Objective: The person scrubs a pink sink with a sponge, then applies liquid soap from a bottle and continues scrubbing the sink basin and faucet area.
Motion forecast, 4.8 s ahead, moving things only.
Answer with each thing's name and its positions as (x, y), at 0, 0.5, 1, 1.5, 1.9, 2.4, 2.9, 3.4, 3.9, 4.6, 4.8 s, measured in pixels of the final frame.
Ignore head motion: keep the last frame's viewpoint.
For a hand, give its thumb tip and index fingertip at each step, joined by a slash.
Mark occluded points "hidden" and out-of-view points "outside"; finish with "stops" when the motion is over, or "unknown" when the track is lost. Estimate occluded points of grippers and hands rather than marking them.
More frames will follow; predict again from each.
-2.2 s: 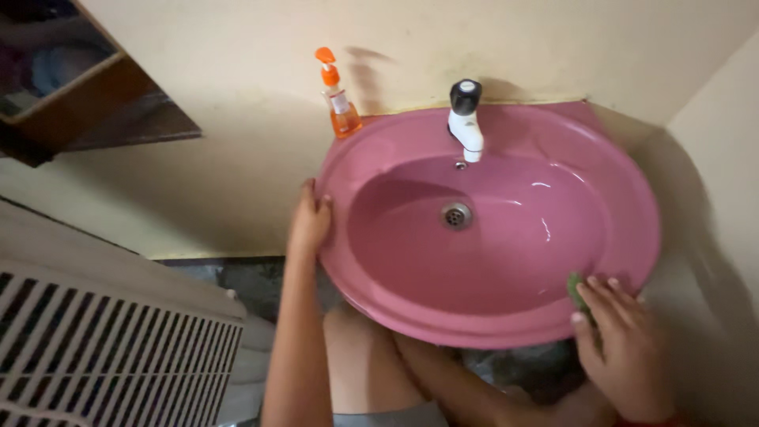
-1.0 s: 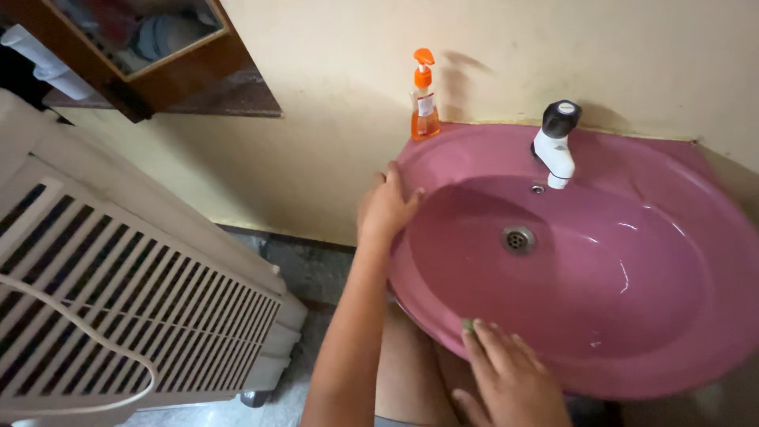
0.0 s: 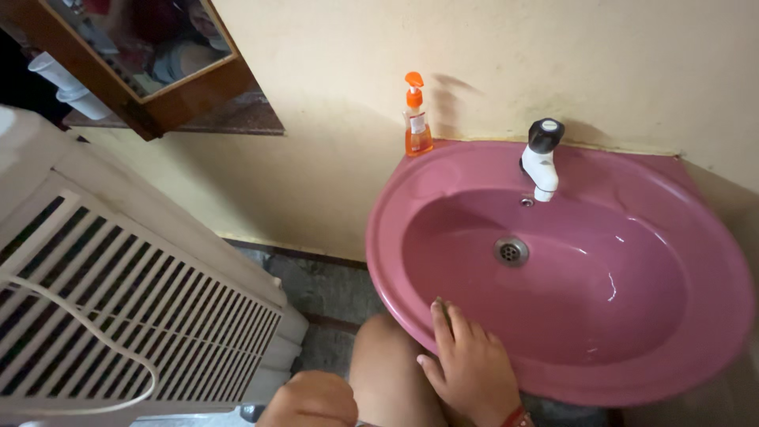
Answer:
green scrub sponge: (442, 305) (444, 303) (448, 303) (448, 308) (447, 306) (448, 312) (431, 271) (416, 235) (402, 203) hidden hidden
left hand: outside/(339, 425) (315, 243)/(300, 251) (375, 326)/(357, 334) (346, 185)/(333, 192) (342, 237)/(341, 251) (413, 204)/(403, 204) (398, 179)/(388, 182) (399, 174)/(387, 182) (399, 170)/(390, 180) (410, 187)/(388, 177) (409, 188)/(387, 181)
right hand: (424, 359)/(437, 299) (425, 352)/(438, 294) (429, 353)/(442, 296) (428, 350)/(440, 296) (429, 352)/(442, 297) (427, 354)/(440, 298) (381, 309)/(382, 245) (412, 220)/(422, 178) (409, 247)/(406, 203) (483, 384)/(477, 338) (425, 369)/(427, 313)

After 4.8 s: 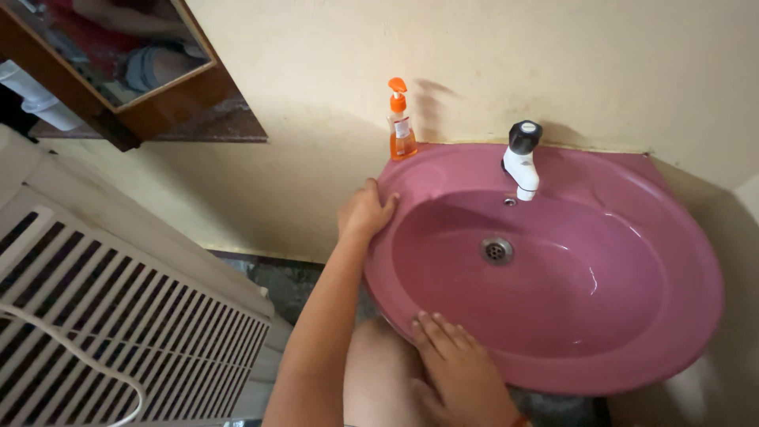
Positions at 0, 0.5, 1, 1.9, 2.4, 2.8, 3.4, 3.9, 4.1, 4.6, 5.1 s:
green scrub sponge: hidden hidden hidden hidden (603, 224) hidden hidden hidden hidden hidden (542, 364)
left hand: (396, 197)/(374, 190) (400, 194)/(376, 187) (400, 195)/(377, 186) (399, 195)/(376, 187) (385, 188)/(376, 190) (387, 188)/(378, 190) (378, 179)/(375, 187) (376, 186)/(374, 188) stops
right hand: (421, 384)/(421, 326) (466, 373)/(472, 328) (603, 368)/(592, 339) (623, 384)/(658, 326) (578, 271)/(588, 231) (542, 336)/(580, 345) (405, 328)/(393, 266) (432, 191)/(462, 151) (399, 215)/(413, 179) (388, 317)/(374, 281) (544, 380)/(525, 341)

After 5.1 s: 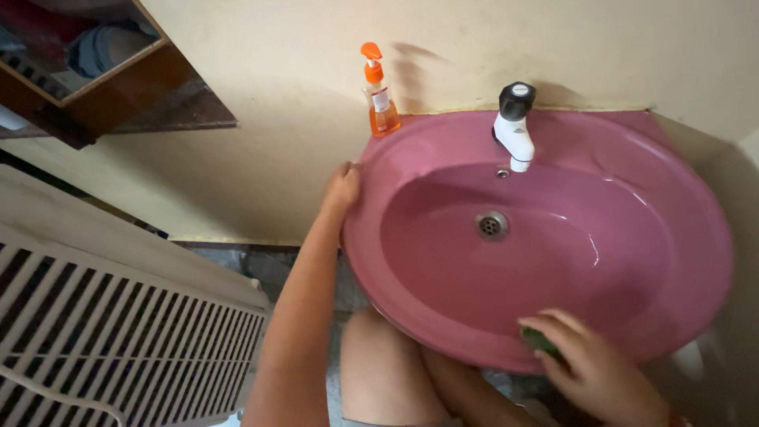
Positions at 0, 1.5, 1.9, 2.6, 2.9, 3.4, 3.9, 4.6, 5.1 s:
green scrub sponge: (540, 342) hidden hidden hidden hidden hidden (550, 309) stops
orange soap pump bottle: (379, 98) (379, 98) (379, 98) (379, 98) (379, 98) (379, 98) (370, 92) (390, 179) (358, 149)
left hand: (355, 164)/(351, 163) (351, 166)/(349, 167) (350, 168)/(346, 164) (351, 168)/(353, 168) (353, 166)/(351, 163) (365, 163)/(355, 159) (374, 93)/(338, 44) (397, 153)/(389, 135) (395, 119)/(372, 148)
right hand: (542, 357)/(521, 319) (508, 323)/(487, 297) (393, 351)/(386, 286) (381, 194)/(399, 156) (388, 244)/(370, 214) (522, 331)/(495, 308) (554, 316)/(547, 292) stops

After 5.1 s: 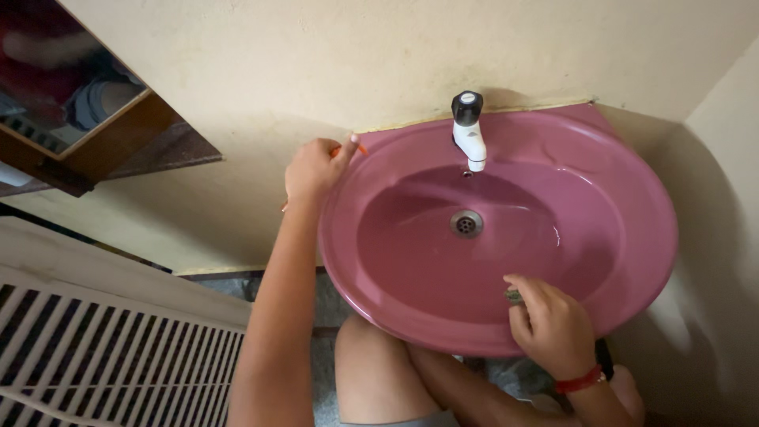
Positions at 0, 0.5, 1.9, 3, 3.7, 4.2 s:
green scrub sponge: (515, 297) (514, 297) (639, 342) (612, 341) (616, 334) (533, 287)
orange soap pump bottle: (326, 166) (314, 196) (480, 237) (492, 186) (376, 225) (343, 119)
left hand: (354, 135)/(339, 164) (375, 147)/(359, 164) (567, 248)/(537, 245) (593, 163)/(556, 183) (449, 224)/(425, 219) (335, 75)/(338, 81)
right hand: (519, 304)/(510, 277) (520, 305)/(510, 280) (657, 338)/(652, 322) (623, 337)/(615, 317) (623, 328)/(614, 308) (534, 286)/(531, 266)

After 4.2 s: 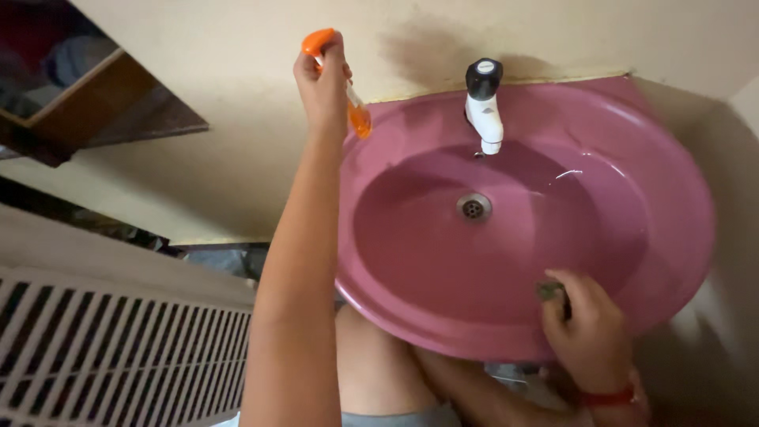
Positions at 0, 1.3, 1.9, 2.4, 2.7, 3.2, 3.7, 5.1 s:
green scrub sponge: (551, 293) (551, 297) (555, 294) (562, 293) (567, 288) (572, 156) (482, 110) (513, 204)
left hand: (338, 39)/(341, 47) (358, 50)/(338, 43) (368, 99)/(329, 73) (366, 122)/(315, 94) (362, 145)/(336, 136) (354, 151)/(337, 151) stops
right hand: (553, 292)/(552, 269) (554, 294)/(551, 278) (557, 290)/(555, 276) (560, 293)/(561, 270) (571, 298)/(565, 267) (541, 156)/(551, 135) (471, 94)/(488, 76) (508, 198)/(500, 196)

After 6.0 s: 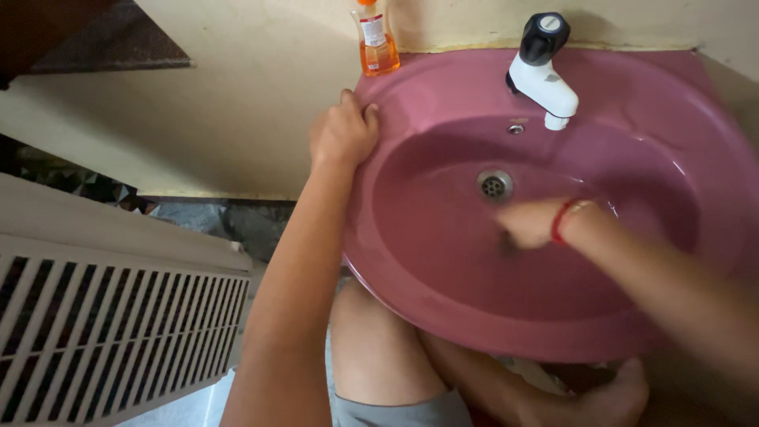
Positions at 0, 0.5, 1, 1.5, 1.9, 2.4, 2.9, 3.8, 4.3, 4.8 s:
green scrub sponge: (509, 241) (576, 80) (562, 139) (550, 190) (541, 226) (475, 258) (451, 202) (415, 243) (439, 262) (468, 285)
right hand: (511, 240)/(505, 238) (560, 83)/(531, 42) (534, 43)/(532, 27) (539, 36)/(551, 37) (550, 220)/(534, 218) (486, 261)/(476, 259) (459, 202)/(453, 195) (423, 248)/(415, 236) (619, 254)/(621, 260) (472, 286)/(459, 278)

